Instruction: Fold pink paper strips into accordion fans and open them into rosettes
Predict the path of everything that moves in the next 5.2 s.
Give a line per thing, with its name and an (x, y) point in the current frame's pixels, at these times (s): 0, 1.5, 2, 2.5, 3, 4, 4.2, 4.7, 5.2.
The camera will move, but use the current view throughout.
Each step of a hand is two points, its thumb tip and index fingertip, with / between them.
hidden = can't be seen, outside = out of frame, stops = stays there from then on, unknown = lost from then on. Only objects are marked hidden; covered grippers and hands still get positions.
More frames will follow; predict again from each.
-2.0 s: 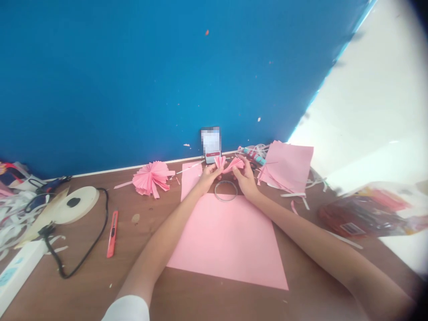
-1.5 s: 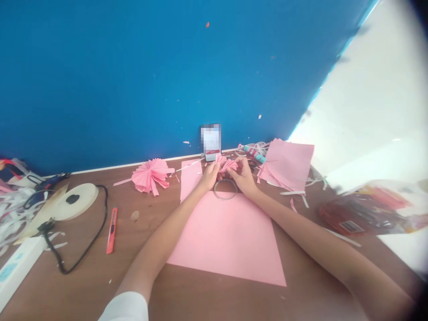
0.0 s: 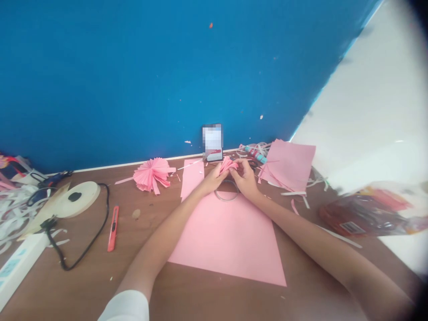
pink pleated paper fan: (228, 165) (225, 167) (226, 168) (226, 165) (229, 164) (222, 159) (221, 159) (220, 167) (221, 167)
left hand: (230, 170)/(230, 159) (223, 165)/(223, 164) (224, 166)/(225, 167) (225, 168)/(227, 166) (228, 173)/(227, 161) (216, 160)/(215, 156) (215, 160)/(214, 157) stops
right hand: (232, 168)/(233, 164) (229, 169)/(231, 165) (230, 168)/(231, 168) (234, 167)/(231, 165) (231, 167)/(233, 154) (226, 171)/(228, 168) (225, 171)/(225, 169) (230, 166)/(228, 170) (231, 167)/(230, 168)

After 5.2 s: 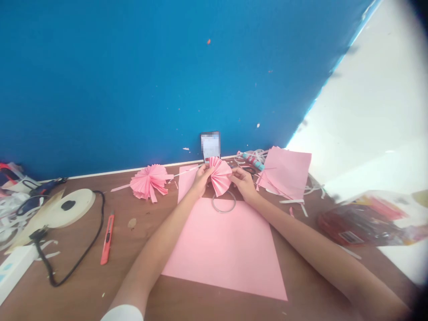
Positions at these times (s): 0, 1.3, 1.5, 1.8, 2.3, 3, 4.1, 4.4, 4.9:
pink pleated paper fan: (219, 175) (224, 186) (221, 184) (219, 181) (220, 182) (219, 179) (230, 180) (230, 179) (230, 185)
left hand: (214, 168)/(214, 166) (222, 175)/(220, 169) (219, 173)/(216, 168) (214, 170)/(211, 166) (219, 176)/(212, 165) (213, 169)/(206, 161) (217, 171)/(213, 171) (215, 170)/(212, 172) (218, 174)/(215, 175)
right hand: (229, 175)/(229, 175) (228, 175)/(228, 171) (226, 176)/(228, 169) (226, 176)/(229, 169) (226, 176)/(229, 168) (226, 176)/(228, 176) (238, 174)/(242, 176) (240, 172)/(244, 176) (231, 170)/(232, 175)

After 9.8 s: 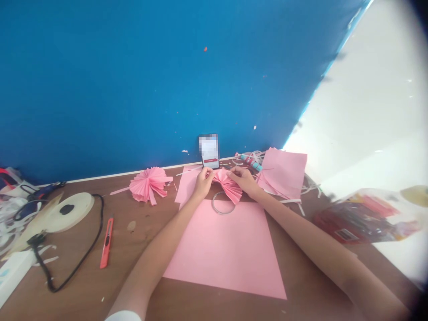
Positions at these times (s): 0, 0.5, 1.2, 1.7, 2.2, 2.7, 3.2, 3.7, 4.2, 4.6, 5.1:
left hand: (214, 172)/(213, 174) (211, 171)/(211, 174) (219, 175)/(221, 172) (222, 176)/(221, 183) (215, 172)/(215, 179) (224, 180)/(225, 179) (213, 181)/(221, 172) (220, 176)/(221, 175) (222, 177)/(215, 182) (218, 175)/(214, 181) (222, 178)/(223, 177)
right hand: (228, 173)/(230, 175) (228, 175)/(227, 170) (230, 174)/(230, 168) (228, 178)/(227, 167) (231, 171)/(231, 164) (228, 177)/(225, 169) (228, 178)/(227, 166) (226, 178)/(226, 163) (226, 179)/(224, 172) (232, 177)/(232, 175) (228, 178)/(227, 177)

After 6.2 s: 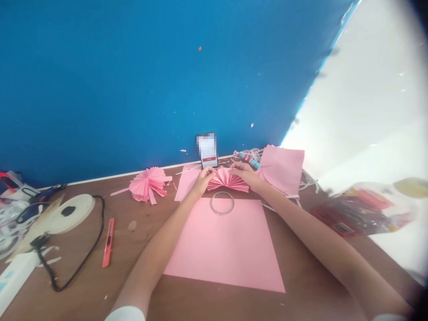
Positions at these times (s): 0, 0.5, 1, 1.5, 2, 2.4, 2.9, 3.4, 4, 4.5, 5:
left hand: (215, 173)/(215, 174) (214, 171)/(212, 173) (224, 180)/(219, 176) (220, 176)/(218, 174) (219, 176)/(217, 174) (218, 174)/(216, 173) (222, 180)/(219, 171) (221, 178)/(216, 177) (219, 176)/(216, 176) (223, 181)/(222, 172) (219, 179)/(212, 175)
right hand: (230, 170)/(232, 172) (232, 169)/(235, 171) (226, 175)/(225, 175) (228, 173)/(230, 176) (228, 173)/(229, 176) (225, 177)/(225, 176) (227, 174)/(225, 166) (227, 176)/(222, 168) (228, 173)/(225, 166) (227, 177)/(222, 168) (229, 172)/(226, 164)

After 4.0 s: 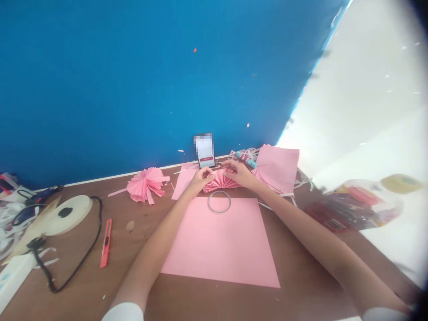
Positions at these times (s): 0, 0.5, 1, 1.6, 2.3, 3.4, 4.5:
right hand: (225, 173)/(222, 165) (224, 176)/(219, 167) (226, 171)/(223, 164) (223, 176)/(224, 176) (222, 175)/(222, 171) (223, 173)/(223, 165) (222, 173)/(222, 167)

